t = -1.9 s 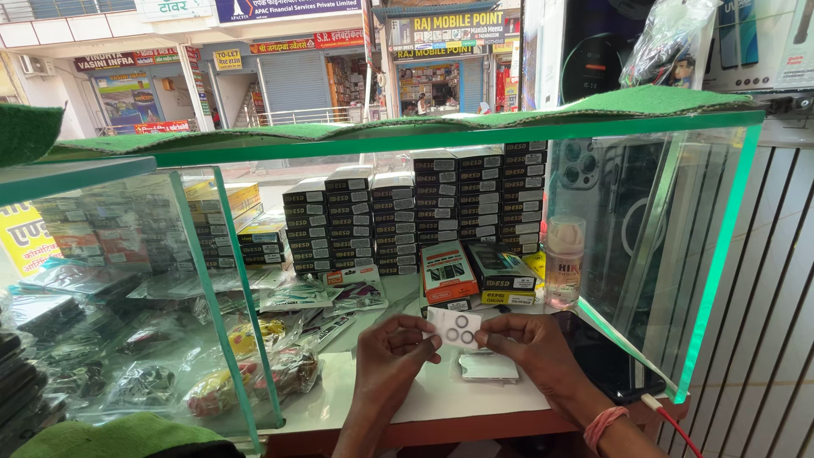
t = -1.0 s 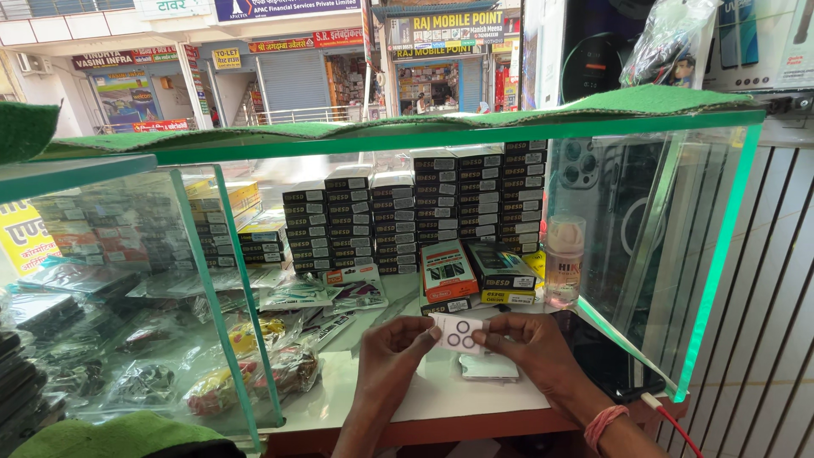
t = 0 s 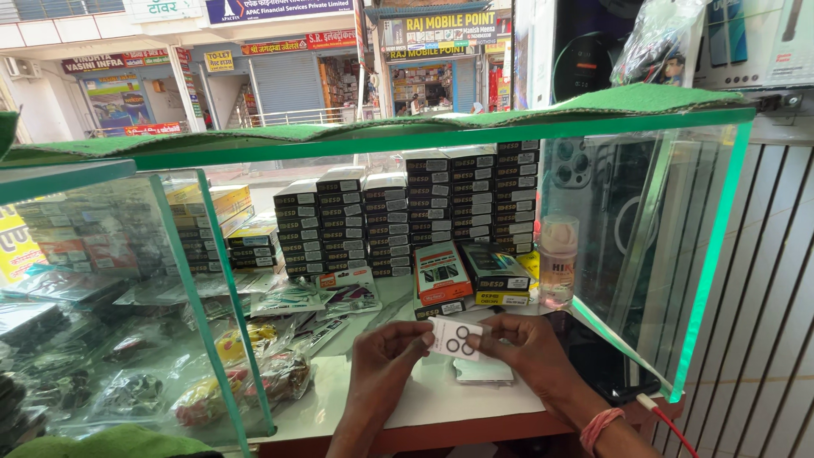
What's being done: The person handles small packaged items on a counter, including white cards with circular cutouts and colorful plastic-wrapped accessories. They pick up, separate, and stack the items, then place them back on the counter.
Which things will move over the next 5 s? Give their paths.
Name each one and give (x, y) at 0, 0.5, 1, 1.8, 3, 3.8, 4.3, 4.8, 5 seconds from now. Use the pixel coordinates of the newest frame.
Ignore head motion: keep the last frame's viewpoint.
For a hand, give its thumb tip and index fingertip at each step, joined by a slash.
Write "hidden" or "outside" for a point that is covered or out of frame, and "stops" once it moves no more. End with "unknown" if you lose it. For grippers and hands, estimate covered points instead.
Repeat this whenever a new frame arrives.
white card with three lens rings: (457, 338) (445, 332) (449, 339) (416, 316) (422, 316) (421, 314) (414, 311) (420, 316) (425, 319)
left hand: (430, 338)/(429, 328) (416, 329)/(418, 326) (422, 332)/(424, 327) (388, 314)/(394, 315) (396, 316)/(398, 314) (394, 316)/(396, 315) (388, 314)/(391, 313) (394, 317)/(397, 315) (398, 318)/(400, 316)

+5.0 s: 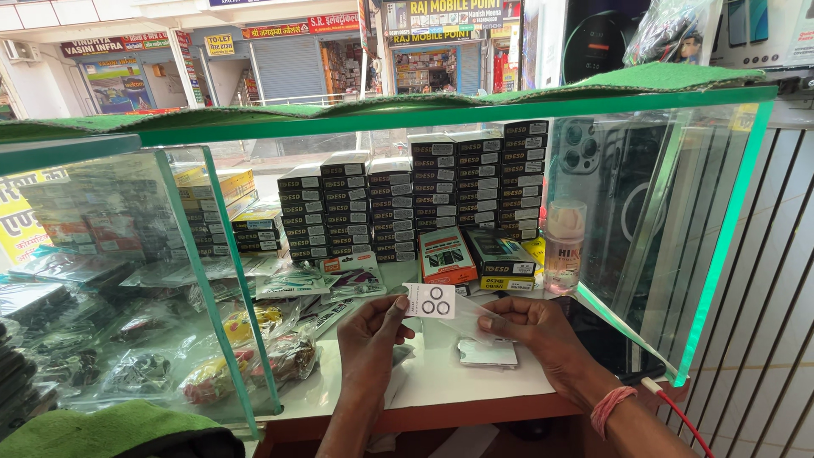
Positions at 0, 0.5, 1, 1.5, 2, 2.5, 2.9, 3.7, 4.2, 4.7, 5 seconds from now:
white card with three lens rings: (431, 302) (427, 301) (421, 295) (429, 299) (431, 301) (436, 307) (447, 316) (471, 340) (393, 328) (395, 332) (407, 340)
clear plastic sleeve: (469, 316) (468, 311) (466, 313) (468, 312) (469, 315) (476, 323) (482, 330) hidden hidden hidden hidden
left hand: (404, 300)/(406, 299) (401, 301)/(403, 300) (396, 297)/(397, 297) (402, 300)/(404, 298) (404, 301)/(406, 299) (410, 305)/(413, 301) (420, 305)/(421, 303) (448, 330)/(443, 321) (368, 321)/(371, 309) (372, 321)/(366, 313) (381, 326)/(369, 313)
right hand: (483, 324)/(481, 318) (486, 317)/(484, 312) (485, 318)/(483, 314) (488, 316)/(486, 312) (481, 324)/(477, 321) (488, 313)/(477, 322) (484, 316)/(475, 330) (484, 326)/(476, 326) (483, 332)/(486, 305) (485, 322)/(481, 311) (492, 309)/(489, 300)

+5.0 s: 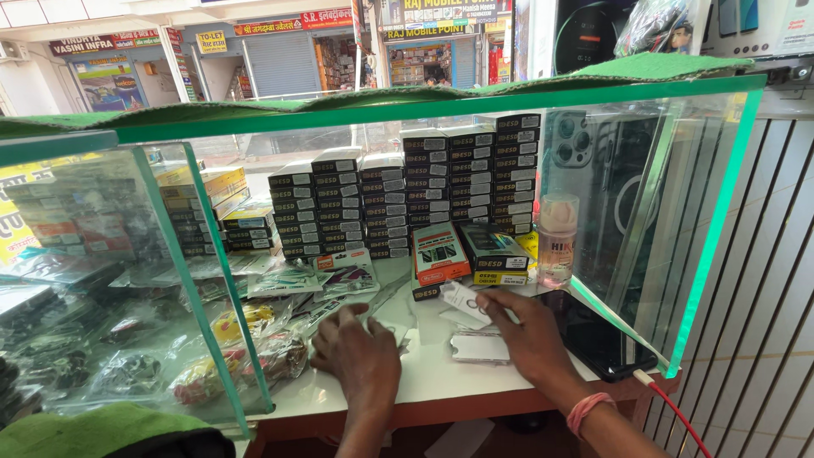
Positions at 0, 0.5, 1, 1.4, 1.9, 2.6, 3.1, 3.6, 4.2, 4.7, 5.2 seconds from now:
white card with two lens rings: (466, 302) (452, 315) (450, 310) (453, 313) (452, 313) (456, 319) (437, 309) (450, 321) (425, 302) (431, 306) (445, 312)
left hand: (373, 324)/(361, 311) (433, 316)/(428, 310) (432, 316)/(427, 311) (437, 319)/(428, 312) (434, 319)/(428, 305) (441, 321)/(433, 311) (411, 303)/(413, 305) (431, 312)/(432, 311) (402, 295)/(405, 300) (416, 310)/(410, 301) (431, 320)/(420, 310)
right hand: (483, 305)/(480, 296) (473, 318)/(472, 318) (484, 319)/(479, 312) (484, 318)/(481, 315) (482, 321)/(481, 318) (480, 319)/(475, 317) (485, 319)/(478, 314) (476, 333)/(471, 327) (488, 323)/(486, 316) (485, 316)/(478, 311) (469, 325)/(463, 324)

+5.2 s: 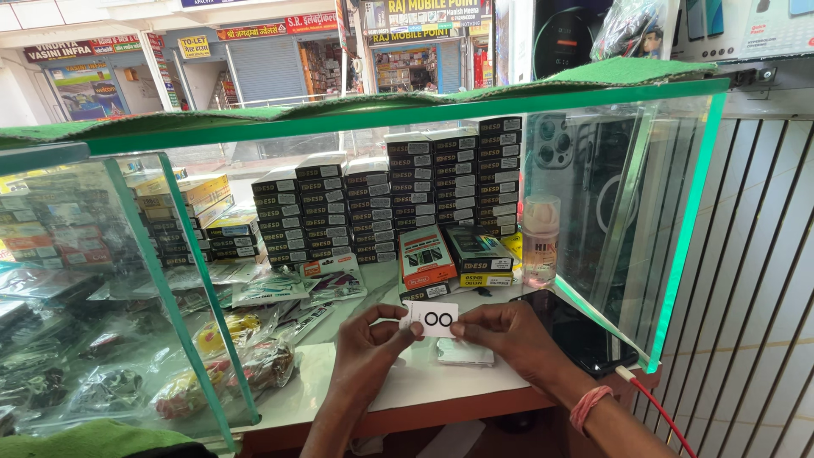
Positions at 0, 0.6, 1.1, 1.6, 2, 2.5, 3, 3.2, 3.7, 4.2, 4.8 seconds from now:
white card with two lens rings: (432, 319) (427, 314) (423, 309) (407, 298) (410, 300) (416, 302) (423, 309) (408, 299) (416, 304) (414, 302) (410, 299)
left hand: (419, 328)/(408, 318) (413, 327)/(409, 315) (406, 320)/(397, 313) (388, 306)/(382, 302) (392, 310)/(385, 306) (397, 311)/(388, 306) (402, 315)/(393, 306) (388, 308)/(381, 301) (397, 312)/(387, 306) (394, 311)/(386, 304) (392, 308)/(385, 304)
right hand: (456, 331)/(451, 331) (471, 313)/(459, 310) (470, 319)/(479, 294) (460, 338)/(458, 313) (459, 341)/(459, 314) (460, 335)/(460, 313) (460, 335)/(458, 313) (455, 346)/(455, 325) (455, 346)/(455, 325) (457, 342)/(457, 329) (460, 329)/(454, 327)

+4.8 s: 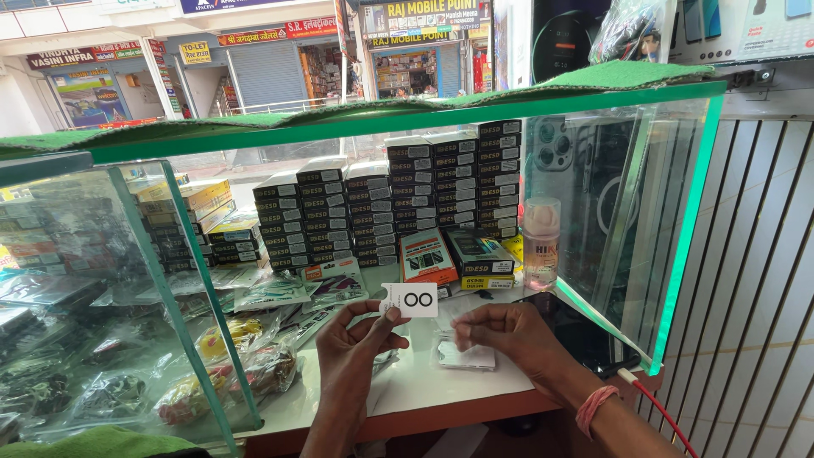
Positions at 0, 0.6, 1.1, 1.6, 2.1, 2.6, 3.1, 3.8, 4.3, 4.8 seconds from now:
white card with two lens rings: (412, 300) (413, 299) (412, 301) (412, 302) (428, 318) (404, 299) (421, 311) (437, 327) (454, 339) (387, 347)
left hand: (393, 310)/(387, 305) (397, 310)/(387, 305) (394, 312)/(384, 306) (393, 312)/(384, 306) (406, 322)/(398, 312) (386, 310)/(380, 307) (401, 319)/(391, 312) (418, 329)/(411, 312) (434, 342)/(427, 335) (364, 326)/(355, 318)
right hand: (462, 330)/(456, 328) (457, 352)/(452, 337) (456, 347)/(452, 337) (454, 348)/(452, 337) (455, 345)/(454, 337) (456, 351)/(460, 344) (455, 350)/(461, 343) (457, 339)/(458, 338) (458, 346)/(455, 338) (474, 323)/(465, 306)

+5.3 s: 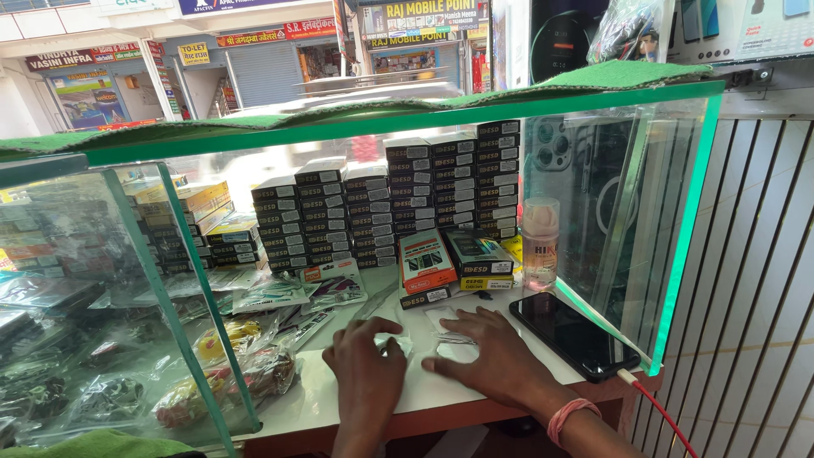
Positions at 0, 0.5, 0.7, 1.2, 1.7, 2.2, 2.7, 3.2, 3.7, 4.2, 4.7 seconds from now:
white card with two diagonal lens rings: hidden hidden hidden hidden hidden (401, 294) (409, 302) (419, 323) (417, 341) (415, 358) hidden
stack of packaged white lens cards: (458, 349) (462, 342) (463, 341) (461, 332) (466, 328) (469, 335) (459, 312) (480, 316) (482, 319) (473, 324) (490, 317)
left hand: (390, 347)/(394, 329) (364, 353)/(355, 315) (306, 360)/(293, 331) (423, 361)/(417, 319) (418, 329)/(415, 320) (393, 309)/(386, 300) (396, 315)/(391, 299) (402, 314)/(391, 311) (401, 315)/(388, 311) (406, 341)/(398, 325) (462, 388)/(459, 360)
right hand: (429, 370)/(444, 322) (443, 355)/(445, 320) (442, 365)/(446, 319) (452, 332)/(446, 316) (450, 337)/(453, 313) (447, 345)/(453, 325) (469, 316)/(470, 311) (489, 304)/(486, 308) (499, 297)/(488, 312) (476, 316)/(483, 308) (497, 303)/(493, 301)

